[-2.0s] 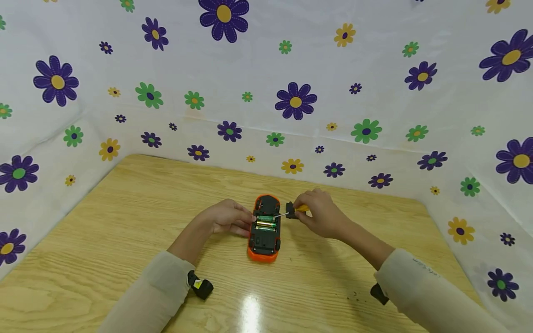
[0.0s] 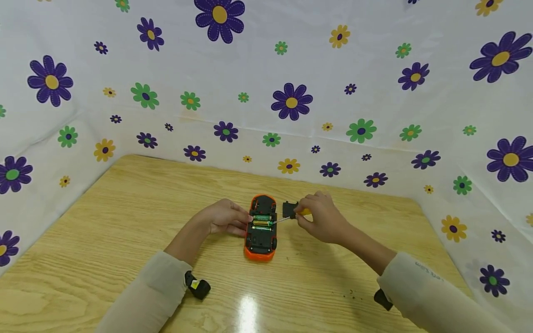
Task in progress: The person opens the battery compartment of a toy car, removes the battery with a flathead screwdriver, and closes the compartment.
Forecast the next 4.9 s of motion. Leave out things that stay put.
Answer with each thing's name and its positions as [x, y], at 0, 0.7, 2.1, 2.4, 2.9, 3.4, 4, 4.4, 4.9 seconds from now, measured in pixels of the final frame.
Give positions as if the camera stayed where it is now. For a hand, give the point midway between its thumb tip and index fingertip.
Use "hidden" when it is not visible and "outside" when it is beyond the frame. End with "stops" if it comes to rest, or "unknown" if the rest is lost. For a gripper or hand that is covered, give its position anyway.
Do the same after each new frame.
yellow-handled screwdriver: [297, 216] [298, 217] [281, 219] [282, 221] [287, 220] [294, 222] [296, 224] [297, 226] [305, 227]
right hand: [296, 215] [298, 217] [286, 217] [287, 218] [290, 218] [295, 222] [298, 223] [300, 225] [306, 227]

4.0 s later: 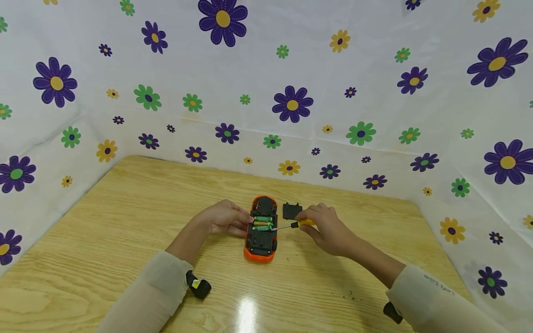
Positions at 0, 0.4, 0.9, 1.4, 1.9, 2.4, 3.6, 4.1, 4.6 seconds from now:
yellow-handled screwdriver: [297, 225] [299, 227] [306, 228] [318, 224] [319, 223] [320, 224] [323, 228] stops
right hand: [298, 224] [300, 226] [307, 228] [316, 221] [317, 220] [318, 220] [297, 205] [282, 206] [274, 212]

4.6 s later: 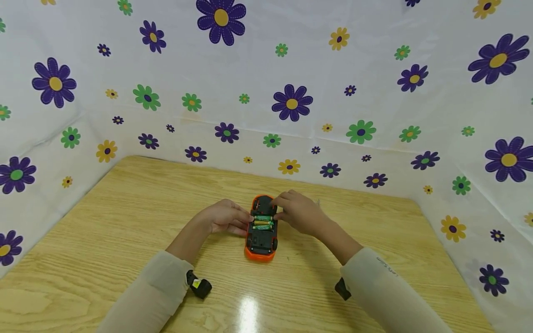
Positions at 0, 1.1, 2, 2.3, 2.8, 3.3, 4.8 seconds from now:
green AA battery: [263, 218] [262, 215] [262, 217] [267, 217] [285, 214] [293, 216] [294, 220]
right hand: [274, 211] [268, 212] [266, 215] [272, 214] [288, 213] [297, 217] [297, 218]

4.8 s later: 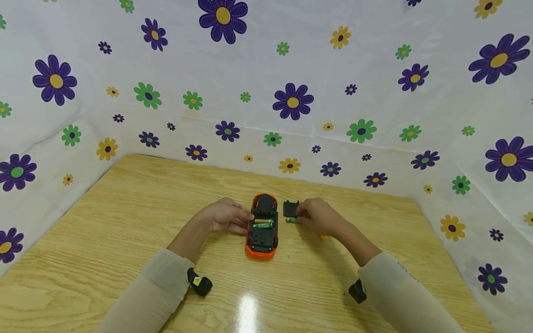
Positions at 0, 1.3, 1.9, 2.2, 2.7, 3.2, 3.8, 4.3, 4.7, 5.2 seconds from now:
right hand: [297, 217] [272, 219] [268, 218] [267, 217] [269, 217] [271, 216] [272, 215] [272, 217] [271, 216] [268, 219]

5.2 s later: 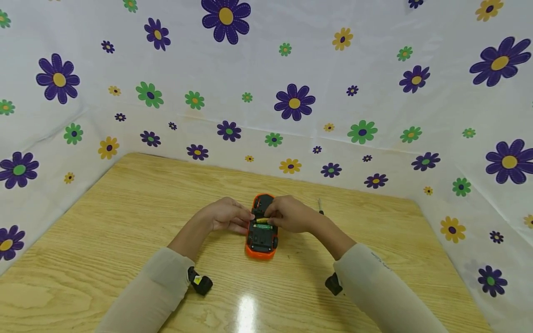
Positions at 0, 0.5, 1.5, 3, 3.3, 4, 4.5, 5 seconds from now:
gold and green AA battery: [265, 220] [271, 218] [297, 222] [294, 225] stops
right hand: [268, 219] [274, 217] [300, 224] [299, 223] [296, 217] [273, 217] [264, 226] [265, 228]

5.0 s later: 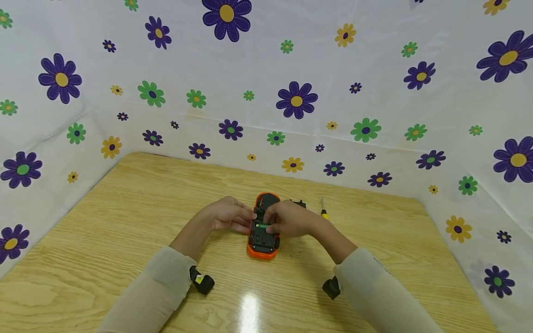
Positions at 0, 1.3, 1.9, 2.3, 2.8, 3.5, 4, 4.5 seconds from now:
green AA battery: [264, 226] [286, 222] [299, 229] [298, 231] stops
right hand: [267, 227] [289, 221] [299, 229] [300, 231] [299, 234] [303, 223] [301, 207] [300, 199]

